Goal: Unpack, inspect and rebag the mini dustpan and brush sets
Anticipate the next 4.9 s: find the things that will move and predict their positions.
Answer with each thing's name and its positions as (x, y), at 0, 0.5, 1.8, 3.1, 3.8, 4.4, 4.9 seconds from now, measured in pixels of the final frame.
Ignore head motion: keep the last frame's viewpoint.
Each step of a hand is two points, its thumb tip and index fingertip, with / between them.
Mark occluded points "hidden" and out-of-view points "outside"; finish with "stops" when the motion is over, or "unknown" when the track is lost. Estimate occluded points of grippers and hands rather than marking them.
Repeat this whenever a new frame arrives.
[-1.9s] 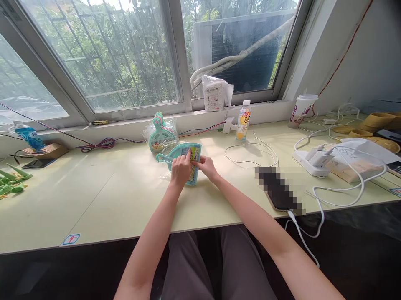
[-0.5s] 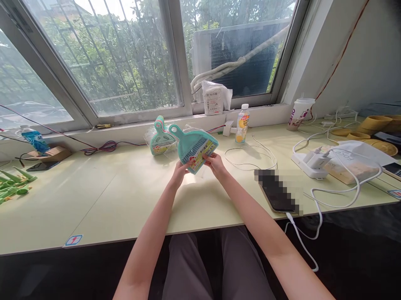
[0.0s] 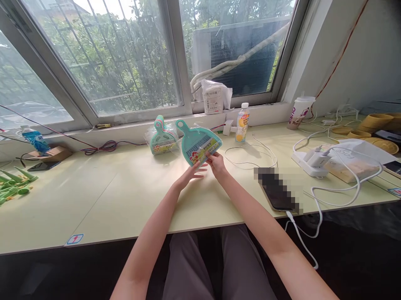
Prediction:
mint green mini dustpan: (199, 144) (190, 149) (181, 157) (191, 160) (196, 152) (185, 150) (161, 145)
mint green mini brush: (199, 145) (189, 148) (181, 155) (190, 158) (195, 150) (184, 149) (161, 143)
colorful label card: (204, 151) (194, 156) (185, 160) (194, 166) (198, 158) (187, 160) (165, 155)
clear plastic bag: (199, 146) (188, 151) (181, 158) (190, 160) (195, 152) (185, 150) (161, 144)
left hand: (200, 160)/(204, 157) (185, 160)/(184, 155) (174, 161)/(175, 158) (188, 173)/(188, 167) (184, 163)/(190, 159) (173, 162)/(174, 160) (154, 158)/(154, 159)
right hand: (204, 151)/(206, 151) (200, 154)/(198, 157) (205, 160)/(202, 159) (207, 154)/(206, 156) (211, 151)/(210, 153) (199, 159)/(199, 158) (179, 152)/(180, 148)

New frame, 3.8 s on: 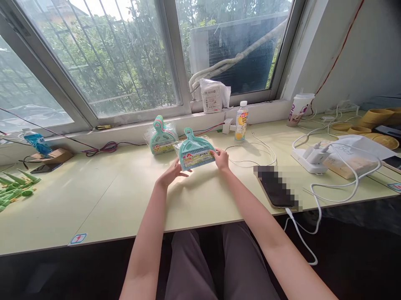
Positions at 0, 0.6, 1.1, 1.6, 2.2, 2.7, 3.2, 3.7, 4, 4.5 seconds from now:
mint green mini dustpan: (195, 151) (184, 149) (161, 145) (160, 142) (162, 141) (162, 141) (162, 141) (162, 141) (167, 143) (177, 143)
mint green mini brush: (194, 149) (183, 148) (160, 143) (159, 140) (161, 139) (161, 139) (161, 139) (161, 139) (167, 141) (176, 142)
colorful label card: (197, 157) (186, 159) (164, 155) (162, 149) (163, 148) (163, 148) (163, 148) (163, 148) (169, 151) (185, 148)
clear plastic bag: (194, 151) (184, 150) (161, 144) (160, 141) (162, 140) (162, 140) (162, 140) (162, 140) (167, 142) (176, 143)
left hand: (183, 163)/(189, 158) (173, 161)/(174, 160) (154, 158)/(154, 159) (151, 155)/(148, 152) (153, 159)/(149, 156) (158, 165)/(160, 163) (155, 160)/(148, 157) (154, 152)/(149, 152) (160, 151)/(158, 149) (174, 152)/(173, 152)
right hand: (210, 150)/(210, 151) (199, 158)/(198, 157) (179, 152)/(179, 148) (176, 149)/(176, 142) (181, 160)/(184, 154) (186, 166)/(185, 162) (186, 166)/(185, 162) (186, 165)/(184, 163) (186, 165)/(184, 162) (188, 154)/(187, 161)

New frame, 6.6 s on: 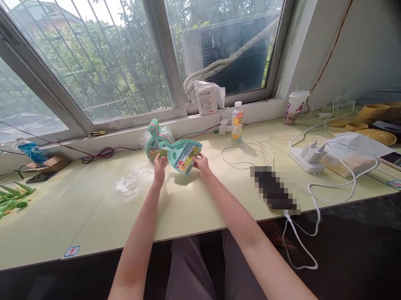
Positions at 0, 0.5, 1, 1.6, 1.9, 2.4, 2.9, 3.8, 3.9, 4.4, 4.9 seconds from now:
mint green mini dustpan: (182, 154) (179, 159) (184, 167) (185, 170) (181, 173) (180, 172) (180, 171) (184, 176) (191, 173) (195, 172) (195, 171)
mint green mini brush: (180, 153) (178, 158) (183, 166) (203, 164) (212, 163) (212, 165) (211, 169) (196, 170) stops
colorful label card: (189, 159) (205, 150) (240, 154) stops
left hand: (164, 157)/(163, 155) (169, 163)/(168, 159) (174, 162)/(176, 158) (173, 163)/(177, 161) (166, 168)/(169, 167) (164, 167)/(167, 167) (164, 167)/(164, 170) (174, 170)/(174, 174) (182, 172)/(181, 176) (177, 173)/(184, 170) (178, 172)/(183, 174)
right hand: (193, 158)/(194, 154) (210, 150)/(205, 150) (193, 153)/(191, 155) unknown

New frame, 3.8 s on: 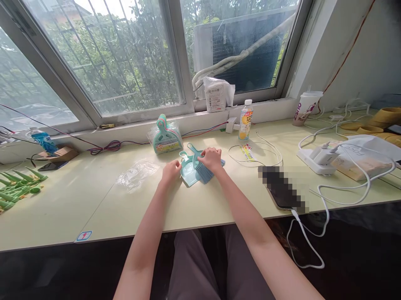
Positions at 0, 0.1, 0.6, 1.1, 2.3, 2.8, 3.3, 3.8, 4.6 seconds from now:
mint green mini dustpan: (190, 171) (197, 169) (201, 168) (202, 167) (185, 158) (186, 159) (187, 158) (191, 163) (188, 160)
mint green mini brush: (202, 166) (201, 169) (201, 168) (202, 166) (184, 157) (185, 158) (185, 158) (190, 160) (186, 158)
colorful label card: (247, 152) (247, 152) (247, 152) (247, 152) (243, 152) (237, 151) (217, 141) (191, 168) (189, 166)
left hand: (181, 165)/(180, 169) (188, 167)/(187, 171) (184, 168)/(190, 166) (185, 167)/(189, 169) (182, 159)/(176, 155) (182, 160)/(177, 157) (182, 159)/(177, 155) (186, 157)/(188, 156) (187, 164)/(184, 155)
right hand: (200, 156)/(202, 156) (198, 160)/(201, 160) (196, 165)/(196, 165) (197, 166)/(198, 165) (236, 154)/(233, 151) (238, 155)/(236, 150) (222, 144)/(222, 137) (190, 165)/(187, 164) (197, 154)/(194, 151)

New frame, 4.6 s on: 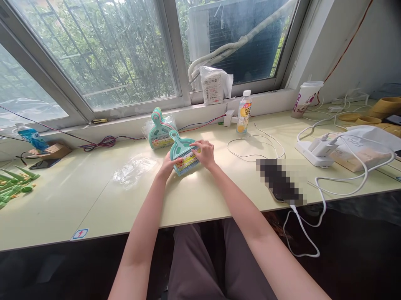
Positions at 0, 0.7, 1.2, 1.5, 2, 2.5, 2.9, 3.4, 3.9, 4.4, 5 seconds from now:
mint green mini dustpan: (184, 155) (181, 148) (187, 147) (185, 150) (184, 152) (183, 147) (183, 147) (182, 145) (183, 143) (184, 139) (187, 140)
mint green mini brush: (183, 153) (180, 147) (185, 146) (184, 150) (182, 151) (182, 146) (182, 146) (180, 144) (182, 142) (183, 138) (186, 139)
colorful label card: (186, 161) (186, 154) (192, 151) (190, 153) (187, 154) (188, 150) (187, 150) (185, 149) (187, 147) (188, 145) (191, 146)
clear plastic bag: (133, 170) (133, 170) (129, 173) (136, 163) (158, 140) (160, 136) (166, 137) (167, 137) (169, 137) (171, 134) (177, 135)
left hand: (184, 159)/(180, 150) (180, 154)/(175, 146) (154, 165)/(153, 161) (154, 161)/(156, 156) (163, 157)/(174, 148) (154, 148)/(150, 147) (171, 150)/(174, 149) (165, 146)/(175, 147) (173, 147)/(177, 146) (169, 147)/(170, 143) (180, 154)/(172, 142)

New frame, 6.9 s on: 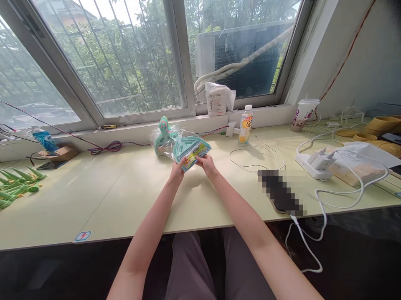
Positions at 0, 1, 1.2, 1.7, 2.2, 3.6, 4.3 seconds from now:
mint green mini dustpan: (189, 149) (195, 152) (192, 151) (194, 145) (173, 159) (189, 150) (180, 156)
mint green mini brush: (188, 148) (194, 151) (191, 150) (193, 145) (173, 159) (188, 150) (179, 154)
colorful label card: (194, 155) (196, 160) (194, 158) (197, 154) (179, 165) (192, 157) (184, 160)
clear plastic bag: (183, 145) (192, 147) (190, 146) (191, 143) (173, 159) (188, 150) (180, 158)
left hand: (187, 156)/(184, 153) (193, 162)/(188, 153) (190, 160)/(185, 152) (186, 158)/(192, 154) unknown
right hand: (193, 156)/(196, 155) (206, 152)/(205, 155) (203, 151)/(203, 153) (200, 153)/(204, 150) (184, 162)/(185, 159) (198, 157)/(200, 152) (201, 158)/(199, 157)

